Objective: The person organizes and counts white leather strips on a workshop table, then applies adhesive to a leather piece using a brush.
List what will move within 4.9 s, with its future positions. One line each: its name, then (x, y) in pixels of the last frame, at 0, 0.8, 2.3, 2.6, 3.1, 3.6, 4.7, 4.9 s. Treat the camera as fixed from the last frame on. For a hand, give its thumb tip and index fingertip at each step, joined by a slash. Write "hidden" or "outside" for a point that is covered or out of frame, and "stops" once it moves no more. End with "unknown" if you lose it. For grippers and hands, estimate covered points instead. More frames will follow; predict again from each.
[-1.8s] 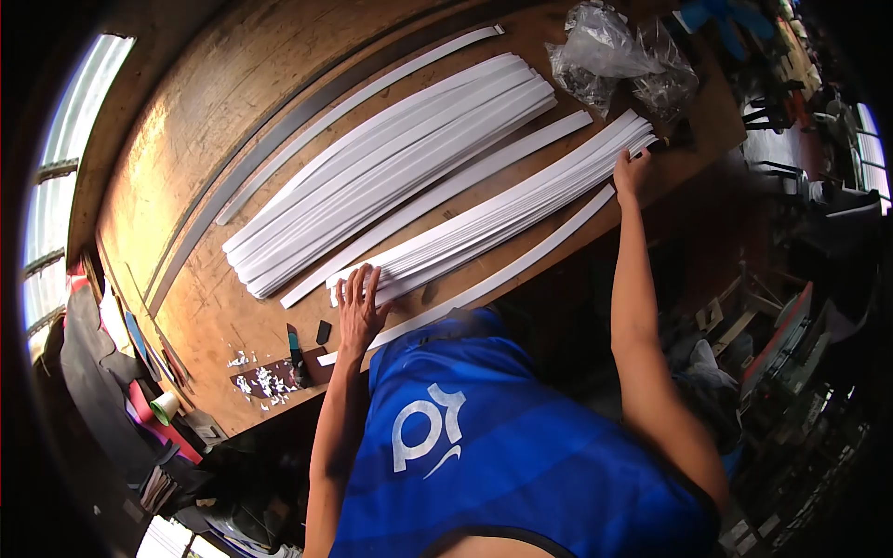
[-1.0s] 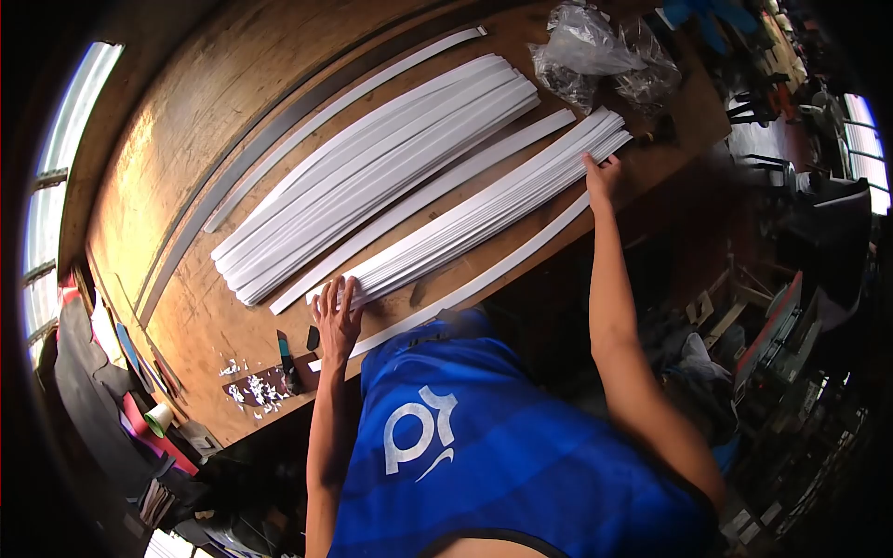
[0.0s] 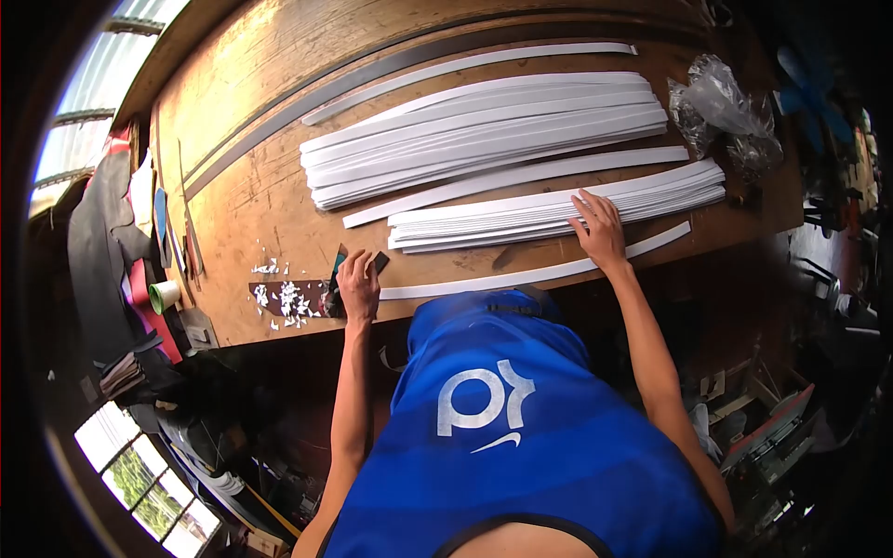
narrow bundle of white leather strips: (558, 213) (539, 208) stops
knife with teal and black handle: (336, 272) (337, 275) hidden (339, 274) (295, 321) (308, 327) (242, 406) (216, 397)
left hand: (371, 264)/(368, 253) (380, 274)/(369, 257) (342, 248)/(341, 244) (339, 299)/(321, 287) (295, 336)/(283, 325) (305, 346)/(298, 343) (247, 415)/(246, 411) (220, 404)/(216, 400)
right hand: (571, 220)/(574, 198) (490, 245)/(481, 212) (457, 227)/(455, 215) (395, 286)/(396, 280) (380, 269)/(363, 260) (343, 301)/(349, 292) (255, 353)/(256, 341) (213, 326)/(214, 316)

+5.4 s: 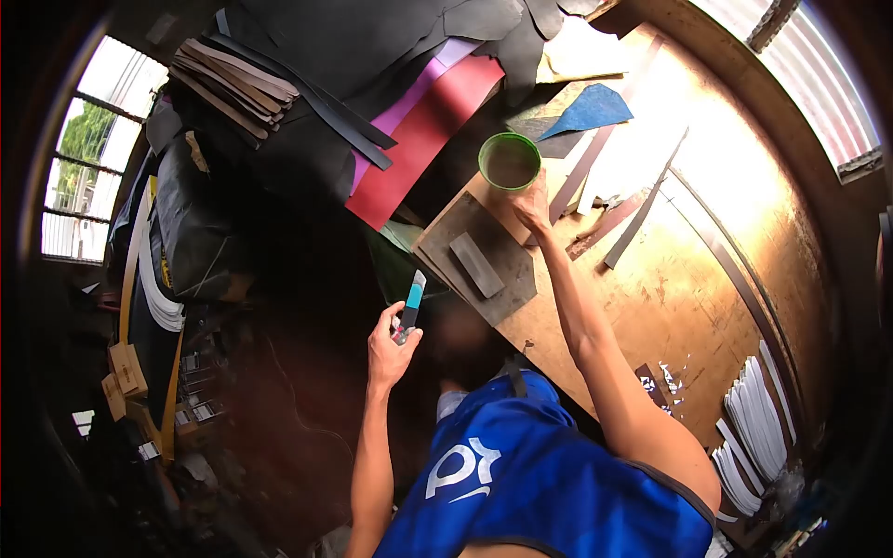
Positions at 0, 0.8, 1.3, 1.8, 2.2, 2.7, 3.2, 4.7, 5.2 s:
knife with teal and black handle: (412, 304) (447, 296) (465, 291) (469, 295) (452, 269) (471, 299) (463, 277) (468, 287) (454, 264)
green plastic cup: (509, 165) (487, 222) (518, 193) stops
left hand: (416, 329)/(405, 306) (472, 243)/(470, 230) (456, 309)/(460, 284) (464, 318)/(465, 293) (452, 289)/(452, 266) (466, 323)/(466, 300) (461, 302)/(459, 278) (467, 311)/(465, 289) (456, 284)/(451, 262)
right hand: (501, 188)/(528, 159) (504, 233)/(503, 192) (516, 232)/(520, 191) (539, 278)/(541, 273) stops

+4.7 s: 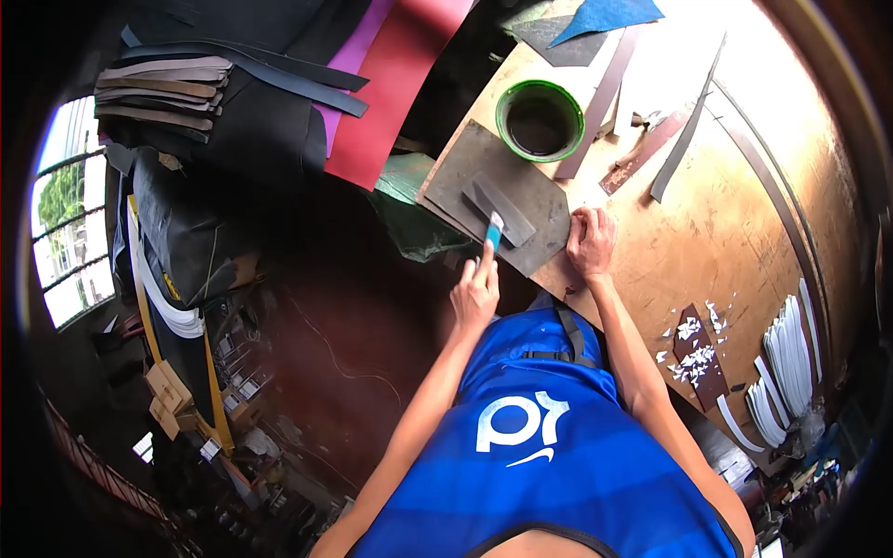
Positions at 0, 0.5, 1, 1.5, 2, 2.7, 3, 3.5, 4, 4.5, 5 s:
knife with teal and black handle: (493, 237) (471, 214) (503, 251) (475, 216) (494, 237) (459, 162) (463, 179) (468, 204) (472, 224) (470, 217) (485, 233)
left hand: (496, 266)/(490, 241) (477, 237)/(468, 212) (504, 281)/(498, 256) (482, 241)/(474, 216) (496, 264)/(489, 239) (461, 193)/(453, 160) (527, 117)/(519, 117) (528, 119)/(525, 113) (453, 240)/(449, 225) (458, 227)/(452, 213) (471, 240)/(466, 232)

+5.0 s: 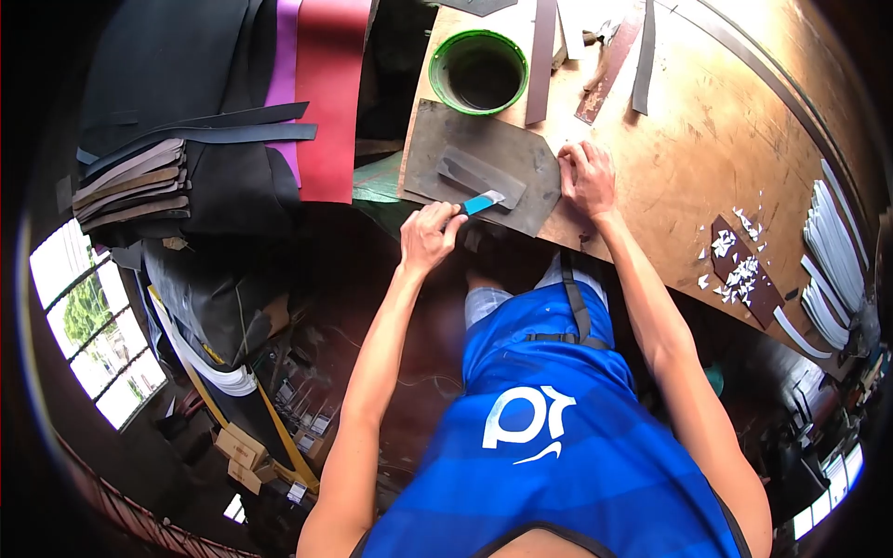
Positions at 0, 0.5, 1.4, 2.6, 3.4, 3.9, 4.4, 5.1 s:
knife with teal and black handle: (473, 206) (459, 198) (474, 204) (446, 193) (427, 187) (464, 203) (477, 209) (445, 193)
left hand: (461, 218)/(453, 211) (450, 211)/(440, 208) (461, 217)/(453, 209) (438, 207)/(428, 205) (430, 205)/(421, 200) (446, 210)/(435, 205) (456, 216)/(446, 210) (434, 207)/(426, 202)

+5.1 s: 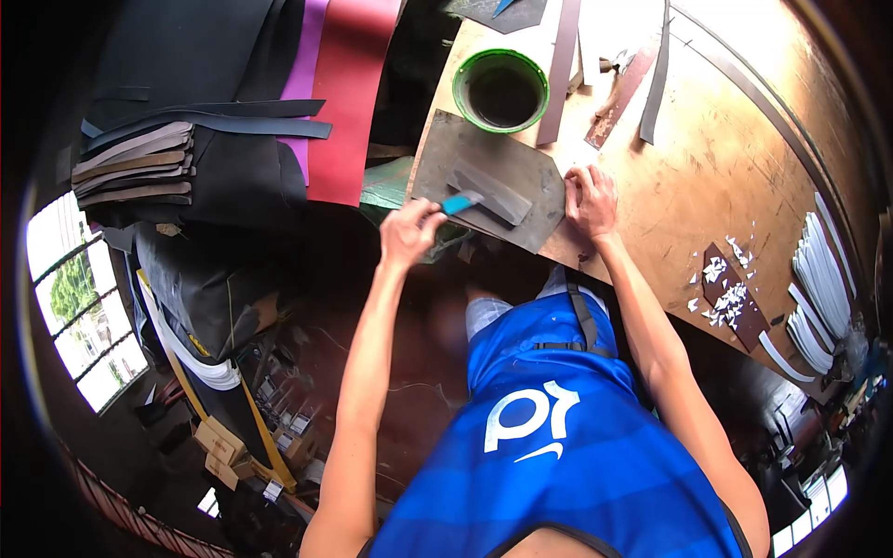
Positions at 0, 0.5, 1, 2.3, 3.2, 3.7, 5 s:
knife with teal and black handle: (453, 205) (487, 221) (465, 99) (461, 205) (440, 191) (481, 216) (489, 220)
left hand: (442, 218)/(435, 212) (462, 224)/(455, 216) (440, 114)/(438, 102) (447, 224)/(442, 209) (439, 216)/(439, 204) (453, 224)/(455, 213) (469, 236)/(479, 224)

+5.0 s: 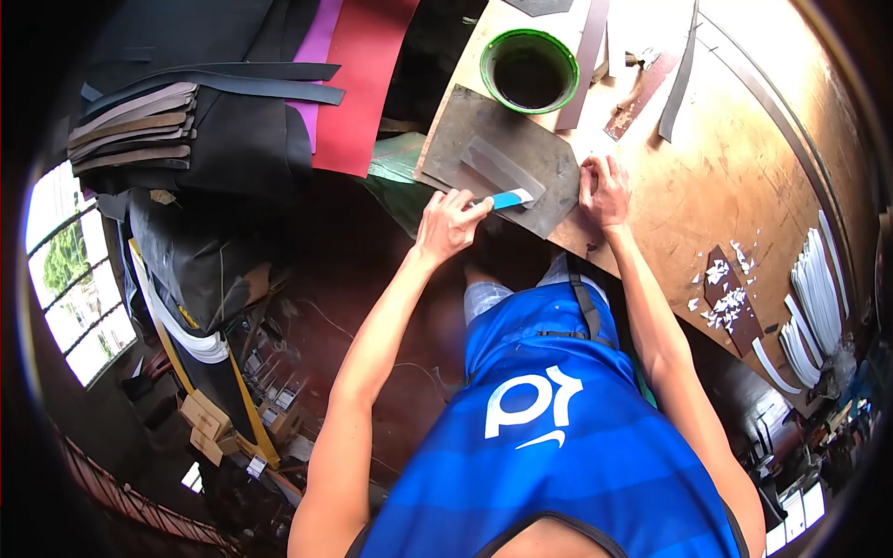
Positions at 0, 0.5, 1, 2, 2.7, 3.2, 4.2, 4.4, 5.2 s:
knife with teal and black handle: (502, 201) (466, 174) (475, 182) (468, 175) (500, 202) (474, 182) (503, 199) (461, 167) (492, 192)
left hand: (480, 216)/(491, 204) (445, 190)/(454, 181) (453, 199)/(460, 187) (455, 194)/(463, 184) (464, 207)/(477, 195) (455, 199)/(462, 189) (468, 205)/(478, 194) (451, 190)/(457, 178) (460, 200)/(470, 189)

